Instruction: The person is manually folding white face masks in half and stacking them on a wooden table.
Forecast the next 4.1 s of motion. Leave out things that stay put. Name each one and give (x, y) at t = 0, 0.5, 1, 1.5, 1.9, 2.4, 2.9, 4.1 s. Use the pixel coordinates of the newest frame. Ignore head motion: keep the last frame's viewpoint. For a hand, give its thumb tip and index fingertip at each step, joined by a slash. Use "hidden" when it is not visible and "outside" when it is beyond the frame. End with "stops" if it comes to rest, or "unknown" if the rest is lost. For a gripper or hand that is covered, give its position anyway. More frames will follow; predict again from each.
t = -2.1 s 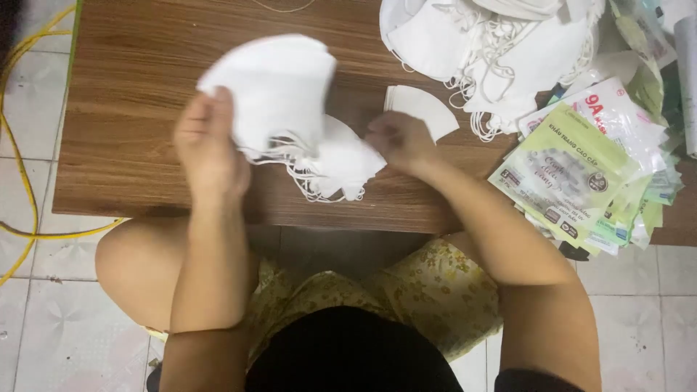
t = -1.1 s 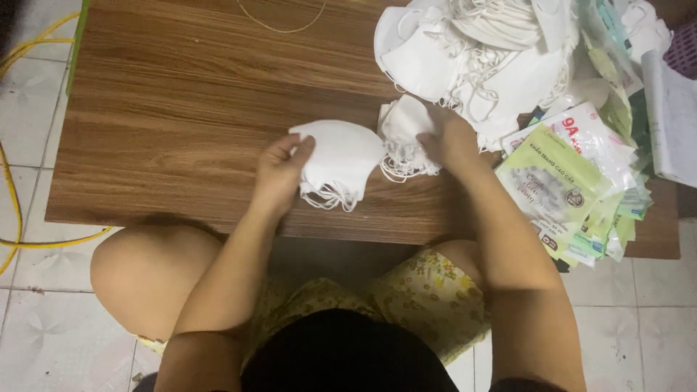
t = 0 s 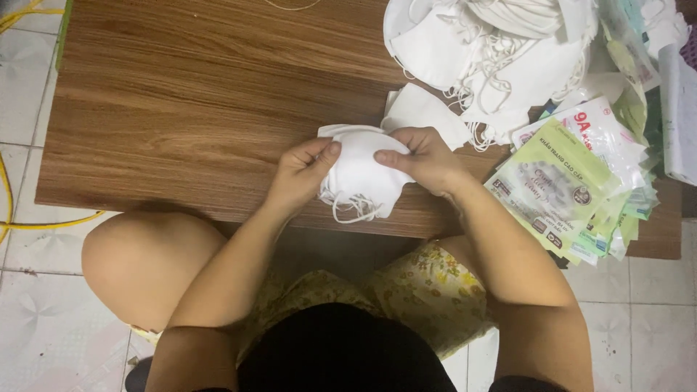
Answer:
stack of white face masks: (351, 166) (353, 167) (350, 163) (345, 159) (333, 147) (349, 164) stops
white face mask: (365, 172) (367, 173) (356, 164) (351, 160) hidden hidden hidden hidden
white face mask: hidden hidden (419, 124) (418, 121) (388, 156) (364, 170) (363, 172) (361, 166)
left hand: (333, 148)/(344, 148) (340, 155)/(349, 152) (331, 145)/(335, 142) (325, 140)/(329, 138) (319, 133)/(323, 130) (334, 145)/(343, 144) (339, 152)/(345, 148) (333, 144)/(338, 143)
right hand: (378, 156)/(382, 155) (374, 158)/(378, 155) (428, 117)/(430, 102) (434, 106)/(438, 97) (406, 138)/(413, 126) (376, 148)/(381, 143) (375, 153)/(378, 147) (424, 133)/(435, 96)

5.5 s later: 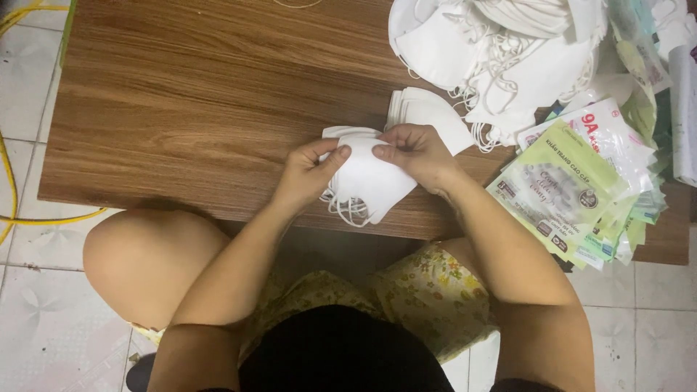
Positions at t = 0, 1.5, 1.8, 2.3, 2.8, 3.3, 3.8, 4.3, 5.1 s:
stack of white face masks: (358, 171) (359, 169) (356, 166) (345, 158) (358, 172) (360, 176) (360, 169) (359, 169) (354, 171)
white face mask: hidden (422, 128) (423, 131) (408, 169) (373, 178) (371, 182) (366, 171) (365, 171) hidden
white face mask: hidden hidden hidden hidden hidden hidden hidden (421, 128) (377, 173)
left hand: (345, 152)/(350, 149) (343, 148)/(343, 147) (337, 147)/(338, 144) (333, 140)/(333, 138) (344, 150)/(347, 147) (350, 156)/(351, 151) (342, 148)/(341, 145) stops
right hand: (374, 152)/(377, 147) (419, 134)/(433, 104) (422, 133)/(428, 116) (408, 142)/(410, 135) (372, 154)/(377, 150) (367, 156)/(371, 153) (431, 128)/(438, 103) (429, 130)/(437, 109) (376, 153)/(383, 148)

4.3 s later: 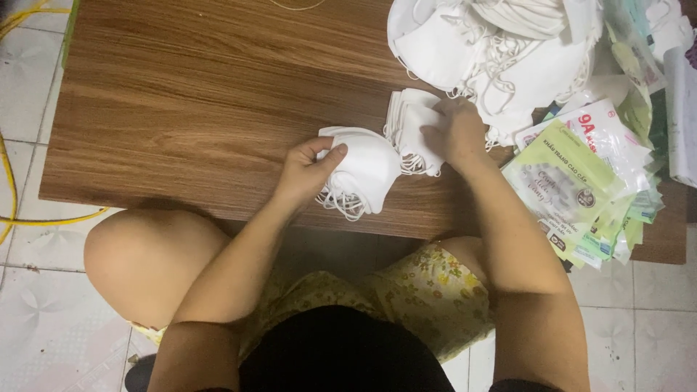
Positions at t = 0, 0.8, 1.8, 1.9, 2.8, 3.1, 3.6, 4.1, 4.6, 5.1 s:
white face mask: (420, 130) (377, 174) (373, 177) (373, 177) hidden hidden hidden hidden hidden hidden
right hand: (428, 131)/(437, 111) (376, 154)/(383, 149) (418, 130)/(433, 97) (420, 134)/(436, 104) (427, 135)/(436, 110) (427, 134)/(439, 111) (424, 131)/(440, 111) (421, 137)/(433, 127) (426, 137)/(433, 120) (429, 121)/(437, 112)

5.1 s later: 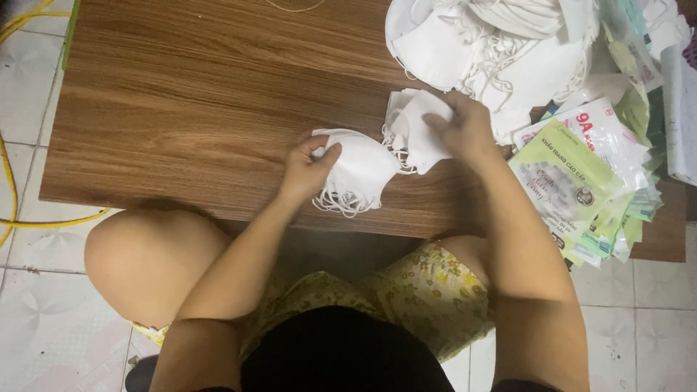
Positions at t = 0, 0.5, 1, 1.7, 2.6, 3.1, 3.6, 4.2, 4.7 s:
white face mask: (424, 131) (382, 172) (374, 179) (367, 172) (365, 171) (364, 170) hidden hidden hidden
white face mask: hidden hidden hidden hidden (418, 126) (418, 124) (384, 172) (367, 173) (366, 173)
left hand: (337, 148)/(336, 143) (342, 149)/(345, 142) (350, 158)/(354, 149) (343, 157)/(342, 121) (339, 156)/(351, 150) (338, 156)/(350, 148) (330, 134)/(344, 151) (343, 149)/(347, 151) (340, 148)/(345, 151)
right hand: (428, 121)/(435, 112) (378, 153)/(384, 151) (367, 162)/(374, 160) (418, 131)/(437, 100) (422, 132)/(441, 103) (434, 111)/(440, 102) (381, 147)/(384, 143) (391, 128)/(389, 122) (421, 123)/(444, 86)

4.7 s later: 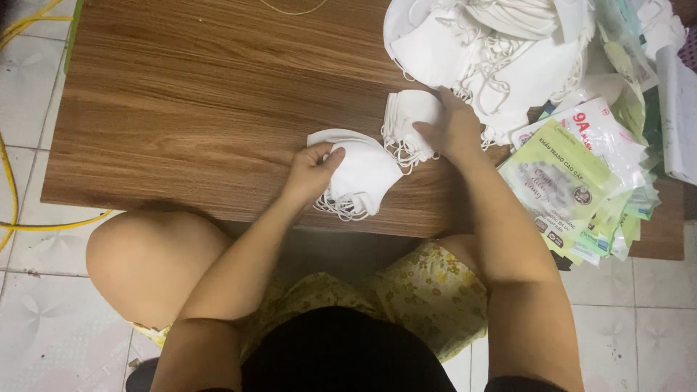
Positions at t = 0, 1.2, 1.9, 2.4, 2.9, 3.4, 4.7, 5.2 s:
white face mask: (417, 123) (392, 166) (378, 174) (359, 150) (357, 151) (331, 130) hidden hidden
white face mask: hidden hidden hidden hidden (413, 121) (416, 131) (359, 152) (359, 154)
left hand: (339, 151)/(344, 154) (336, 142)/(348, 140) (346, 157)/(353, 149) (321, 131)/(333, 127) (318, 130)/(329, 128) (305, 121)/(315, 119) (315, 129)/(324, 123) (315, 128)/(324, 124)
right hand: (419, 126)/(442, 90) (404, 141)/(404, 132) (383, 148)/(384, 144) (411, 134)/(430, 102) (409, 136)/(430, 95) (435, 112)/(436, 106) (411, 140)/(428, 102) (405, 140)/(426, 101)

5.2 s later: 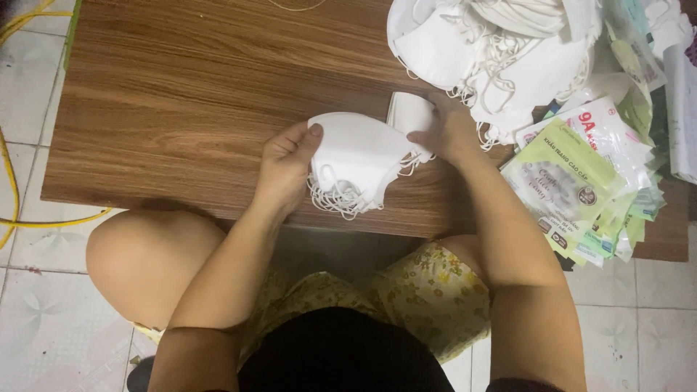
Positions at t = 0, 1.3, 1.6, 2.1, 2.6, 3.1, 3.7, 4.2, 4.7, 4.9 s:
white face mask: (414, 118) (364, 164) (361, 165) (355, 153) (358, 157) hidden hidden hidden hidden hidden
white face mask: hidden hidden hidden hidden (416, 122) (421, 117) (398, 136) (360, 160) stops
left hand: (315, 126)/(324, 121) (334, 139)/(341, 131) (342, 146)/(344, 133) (317, 130)/(322, 121) (326, 136)/(329, 129) (325, 135)/(329, 130) (324, 133)/(330, 125) (331, 138)/(335, 130) stops
right hand: (407, 137)/(429, 97) (365, 159)/(374, 151) (360, 158)/(369, 152) (421, 116)/(433, 99) (423, 130)/(435, 95) (442, 100)/(449, 94) (422, 121)/(426, 110) (376, 140)/(379, 142) (416, 124)/(428, 102) (417, 128)/(433, 102)

